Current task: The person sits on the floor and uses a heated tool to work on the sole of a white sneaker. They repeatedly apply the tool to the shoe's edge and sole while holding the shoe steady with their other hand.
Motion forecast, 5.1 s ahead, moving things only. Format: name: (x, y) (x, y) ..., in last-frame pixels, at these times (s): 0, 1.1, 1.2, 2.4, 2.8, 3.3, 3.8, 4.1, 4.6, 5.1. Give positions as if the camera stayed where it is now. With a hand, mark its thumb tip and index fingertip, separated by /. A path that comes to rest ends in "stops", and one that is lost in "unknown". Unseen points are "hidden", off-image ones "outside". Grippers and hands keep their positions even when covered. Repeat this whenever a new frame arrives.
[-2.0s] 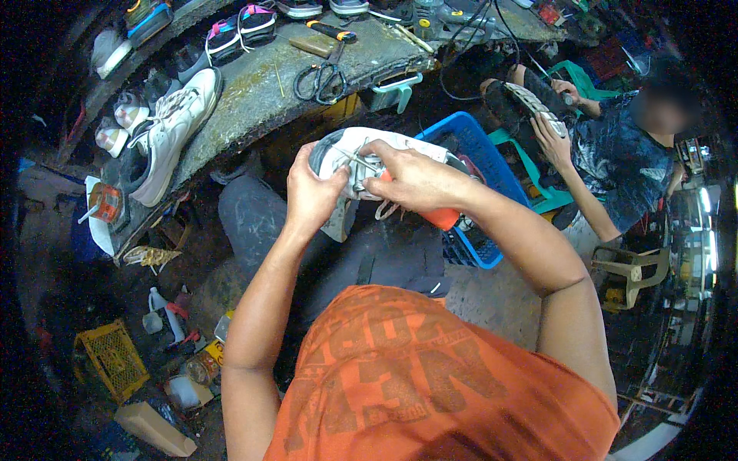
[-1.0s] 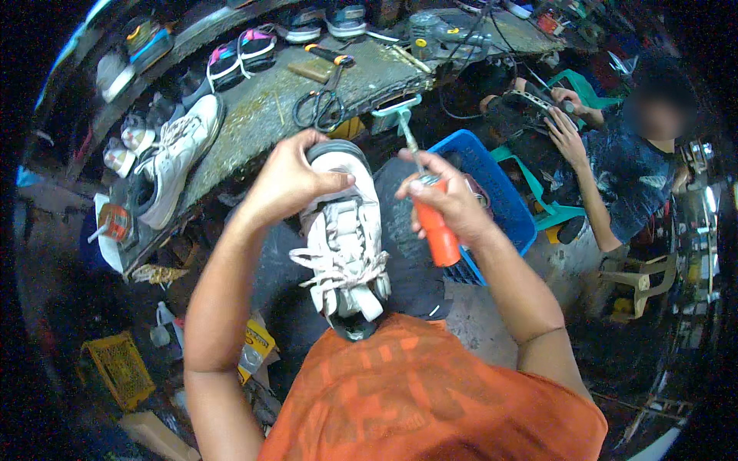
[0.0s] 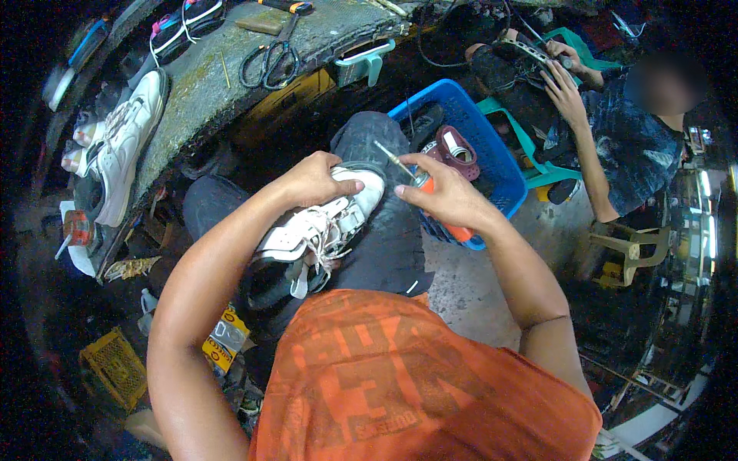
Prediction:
white sneaker: (314, 234) (287, 193) (280, 187) (248, 104) (250, 98) (219, 112) stops
orange-handled soldering iron: (438, 202) (411, 227) (409, 225) (354, 176) (325, 157) (306, 148) (296, 134) (296, 134) (296, 165) (304, 177)
left hand: (358, 187)/(342, 181) (321, 229)/(300, 204) (315, 223)/(289, 197) (274, 163)/(215, 149) (268, 155)/(212, 149) (224, 186)/(178, 154) (221, 182)/(171, 151) (224, 182)/(174, 153) stops
right hand: (398, 196)/(405, 160) (379, 226)/(384, 180) (371, 223)/(378, 174) (336, 191)/(342, 160) (322, 171)/(320, 145) (313, 161)/(300, 138) (279, 157)/(281, 149) (275, 160)/(280, 153) (288, 191)/(297, 170) (281, 203)/(296, 183)

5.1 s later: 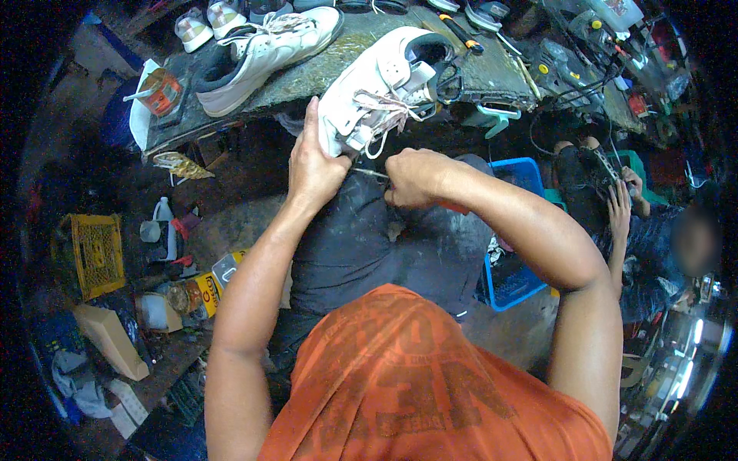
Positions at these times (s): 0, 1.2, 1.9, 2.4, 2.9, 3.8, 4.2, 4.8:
white sneaker: (377, 90) (373, 77) (345, 76) (345, 72) (342, 69) (340, 65) (343, 65) (346, 65)
orange-handled soldering iron: (417, 188) (428, 195) (421, 164) (413, 170) (410, 174) (409, 174) stops
left hand: (345, 155)/(311, 98) (350, 137)/(306, 96) (349, 121)/(303, 103) (348, 122)/(304, 104) (348, 123)/(304, 106) (349, 121)/(302, 105) (345, 122)/(303, 106) (346, 127)/(305, 104)
right hand: (390, 198)/(406, 188) (385, 189)/(402, 173) (380, 160)/(396, 145) (376, 167)/(392, 155) (371, 174)/(391, 170) (367, 170)/(387, 170) stops

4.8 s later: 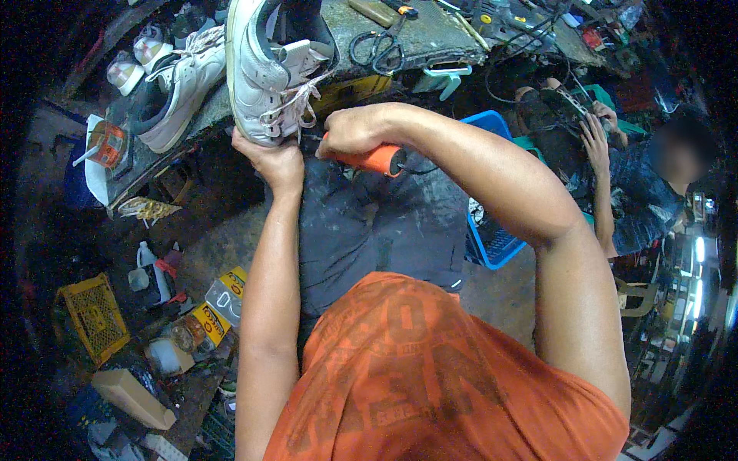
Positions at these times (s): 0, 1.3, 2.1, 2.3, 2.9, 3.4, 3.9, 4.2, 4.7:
orange-handled soldering iron: (362, 154) (367, 151) (367, 158) (367, 159) (366, 160) (368, 151) (366, 156) (366, 156) (458, 182)
left hand: (290, 129)/(242, 118) (292, 124)/(242, 117) (294, 123)/(243, 117) (294, 123)/(243, 117) (293, 122)/(242, 117) (293, 124)/(242, 117) (291, 124)/(243, 117) (291, 124)/(242, 118) (301, 139)/(257, 118)
right hand: (317, 164)/(342, 156) (329, 161)/(342, 149) (331, 156)/(342, 158) (326, 168)/(340, 153) (325, 170)/(341, 158) (328, 153)/(344, 146) (325, 162)/(342, 148) (327, 166)/(341, 152) (437, 156)/(414, 145)

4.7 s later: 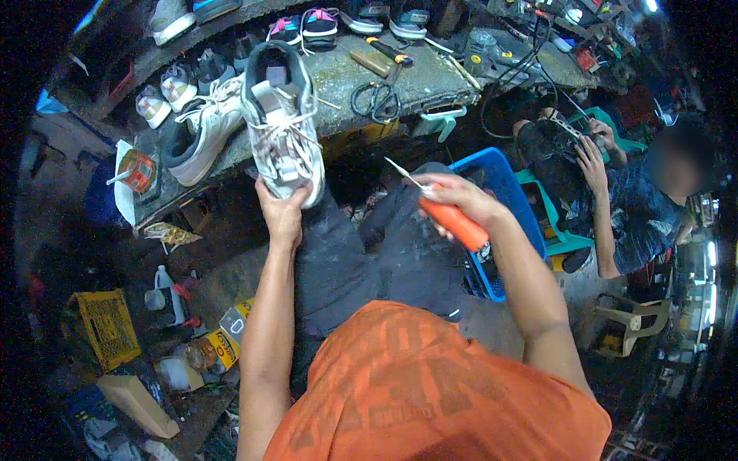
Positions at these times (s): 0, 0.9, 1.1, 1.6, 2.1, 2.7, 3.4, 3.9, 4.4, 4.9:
white sneaker: (283, 124) (350, 62) stops
white sneaker: (205, 133) (226, 114) (222, 127) (374, 227) (388, 241) stops
orange-handled soldering iron: (447, 216) (454, 240) (458, 242) (467, 227) (470, 266) (464, 262) (463, 266) (463, 266) (464, 264) (471, 254)
left hand: (309, 181)/(272, 161) (230, 116)/(217, 86) (226, 125)/(205, 98) (356, 258)/(355, 209) (377, 257)/(379, 223) stops
right hand: (425, 193)/(408, 185) (447, 223)/(441, 205) (448, 230)/(445, 204) (444, 231)/(450, 212) (457, 271)/(468, 258) (457, 267)/(466, 254) (458, 270)/(466, 260) (458, 271)/(466, 261) (460, 267)/(469, 258) (466, 259)/(475, 249)

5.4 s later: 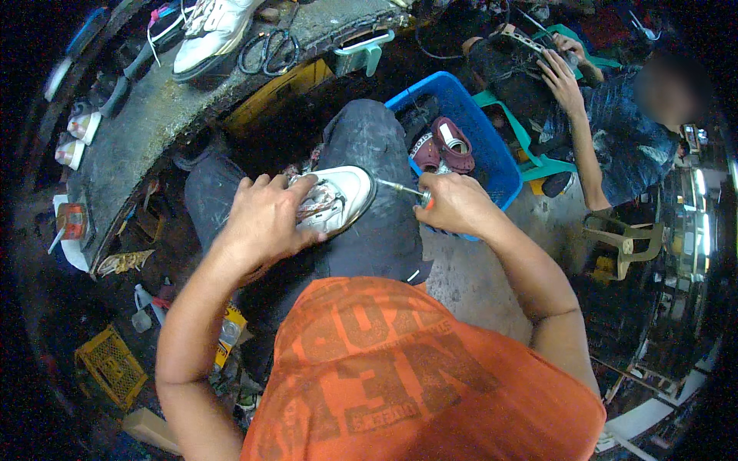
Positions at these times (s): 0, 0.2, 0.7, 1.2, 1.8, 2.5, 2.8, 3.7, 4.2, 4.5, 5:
white sneaker: (317, 207) (301, 226) (258, 244) (250, 256) (264, 264) (265, 265) (265, 264) (266, 265) (266, 264) (266, 267) (262, 268)
orange-handled soldering iron: (428, 199) (429, 207) (389, 214) (318, 193) (312, 175) (323, 185) (324, 182) (318, 162) (314, 157) stops
left hand: (316, 229)/(305, 182) (348, 195)/(319, 152) (270, 161)/(256, 135) (226, 181)/(208, 168) (243, 178)/(231, 168) (237, 181)/(232, 166) (238, 181)/(233, 168) (248, 179)/(238, 161) (250, 180)/(241, 160) (252, 181)/(245, 159) (249, 183)/(249, 162)
right hand: (418, 207)/(427, 190) (399, 199)/(408, 193) (360, 203)/(357, 182) (275, 198)/(286, 167) (281, 187)/(286, 155) (287, 194)/(299, 168) (288, 191)/(296, 164) (291, 176)/(294, 149) (288, 170)/(291, 141) (291, 172)/(294, 143) (294, 172)/(297, 143)

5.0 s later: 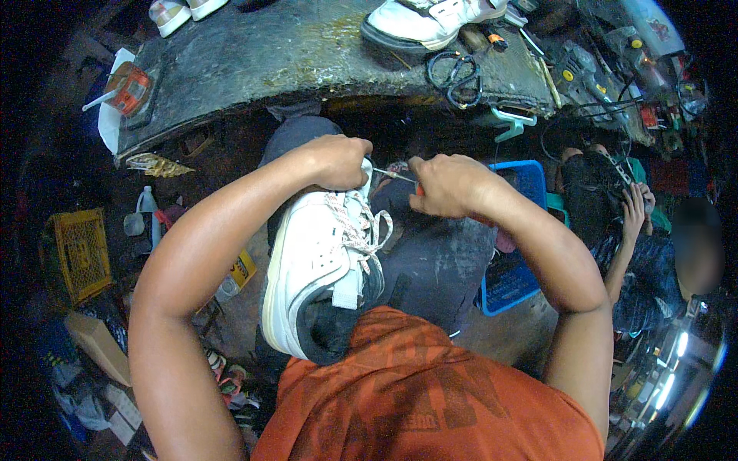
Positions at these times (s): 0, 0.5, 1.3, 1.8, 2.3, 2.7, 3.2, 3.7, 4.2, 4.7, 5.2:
white sneaker: (323, 263) (322, 262) (319, 263) (318, 263) (318, 261) (318, 261) (315, 254) (348, 271) (338, 224) (307, 228) (316, 86)
orange-handled soldering iron: (434, 194) (441, 198) (438, 192) (439, 194) (443, 201) (444, 209) (463, 221) (510, 274) (440, 253) (420, 255) (402, 191)
left hand: (358, 177)/(361, 154) (357, 179)/(362, 153) (359, 184)/(364, 158) (360, 185)/(365, 156) (360, 184)/(365, 155) (361, 184)/(365, 155) (362, 182)/(364, 157) (421, 270)/(427, 238) (347, 254)/(386, 196) (345, 250)/(351, 232) (378, 155)/(332, 120)
right hand: (414, 198)/(423, 169) (416, 203)/(426, 175) (420, 197)/(429, 170) (420, 200)/(428, 171) (418, 204)/(428, 177) (417, 210)/(427, 182) (430, 224)/(430, 195) (490, 256)/(484, 232) (422, 229)/(425, 216) (391, 248)/(407, 219) (382, 166)/(402, 150)

